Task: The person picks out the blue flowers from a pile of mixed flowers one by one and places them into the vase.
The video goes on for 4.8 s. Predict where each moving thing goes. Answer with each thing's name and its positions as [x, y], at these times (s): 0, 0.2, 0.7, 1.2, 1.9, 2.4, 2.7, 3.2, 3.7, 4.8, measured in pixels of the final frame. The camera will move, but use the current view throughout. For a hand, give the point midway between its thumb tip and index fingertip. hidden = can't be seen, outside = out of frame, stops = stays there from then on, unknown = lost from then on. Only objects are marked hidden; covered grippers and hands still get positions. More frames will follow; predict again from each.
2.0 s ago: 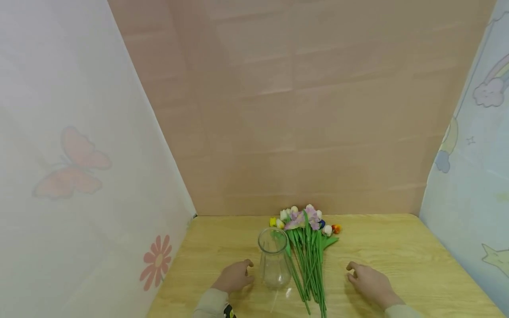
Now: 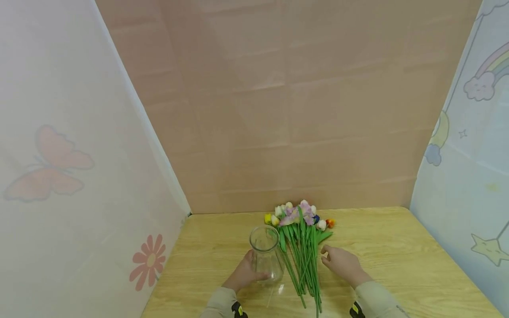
pink-purple open-petaled flower: [298, 216] [298, 216] [298, 216] [298, 213] [330, 186] [359, 216] [367, 228] [373, 227] stops
white tulip: hidden hidden hidden hidden [306, 228] [306, 228] [306, 228] [306, 228] [306, 229] [304, 213]
right hand: [327, 262] [315, 257] [307, 257] [302, 250] [345, 227] [382, 248] [386, 259] [327, 257] [309, 261] [310, 242]

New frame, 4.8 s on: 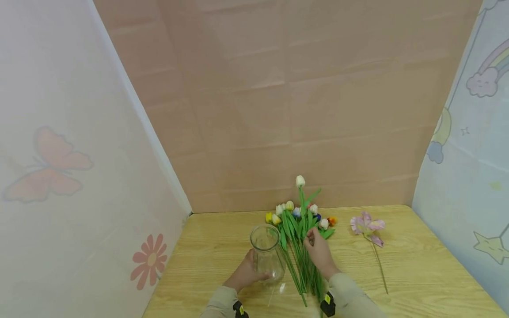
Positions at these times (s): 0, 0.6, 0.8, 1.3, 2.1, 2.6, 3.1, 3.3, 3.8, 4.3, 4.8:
white tulip: [305, 212] [353, 204] [363, 218] [369, 238] stops
pale yellow tulip: hidden hidden hidden hidden hidden hidden [316, 233] [317, 230] [321, 229] [339, 209] [366, 234]
right hand: [311, 241] [366, 229] [378, 243] [379, 260] [323, 256] [322, 256] [323, 254] [325, 250] [328, 246] [349, 233] [375, 250]

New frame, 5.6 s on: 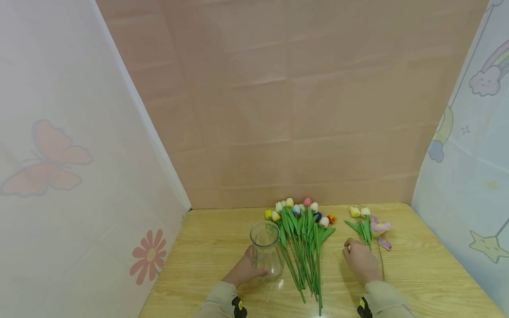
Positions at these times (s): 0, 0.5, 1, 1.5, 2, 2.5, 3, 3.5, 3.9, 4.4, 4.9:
pale pink tulip: [319, 245] [320, 245] [321, 241] [340, 222] [364, 228] [369, 243] [374, 242] stops
right hand: [352, 253] [324, 261] [326, 254] [346, 232] [374, 235] [380, 253] [360, 238] [308, 249] [306, 255] [308, 246] [310, 235]

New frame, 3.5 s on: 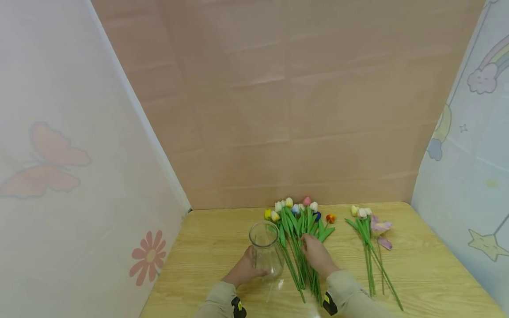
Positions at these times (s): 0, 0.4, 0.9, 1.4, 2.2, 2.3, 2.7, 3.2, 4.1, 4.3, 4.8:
light blue tulip: [301, 230] [301, 231] [302, 232] [301, 222] [349, 206] [356, 210] [370, 230] [373, 233] stops
right hand: [307, 249] [306, 255] [308, 246] [310, 235] [360, 226] [367, 230] [382, 247] [385, 253] [310, 263] [304, 262] [301, 257]

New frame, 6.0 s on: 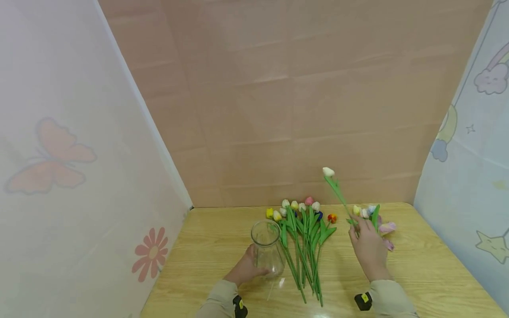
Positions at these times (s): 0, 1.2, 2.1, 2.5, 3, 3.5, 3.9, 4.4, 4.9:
white tulip: [343, 200] [367, 235] stops
pale yellow tulip: [300, 227] [300, 227] [300, 227] [300, 228] [302, 227] [303, 218] [329, 204] [356, 221] [353, 239]
right hand: [358, 225] [384, 254] [308, 245] [302, 249] [308, 248] [314, 234] [340, 225] [365, 239] [368, 257]

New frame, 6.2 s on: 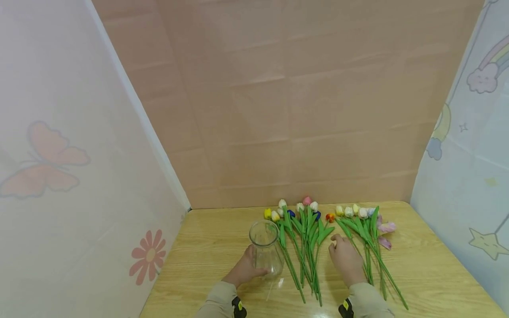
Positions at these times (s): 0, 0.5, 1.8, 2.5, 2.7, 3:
orange-red tulip: [321, 236] [321, 236] [349, 211] [365, 231] stops
right hand: [337, 246] [324, 259] [362, 230] [377, 247] [377, 250] [376, 255]

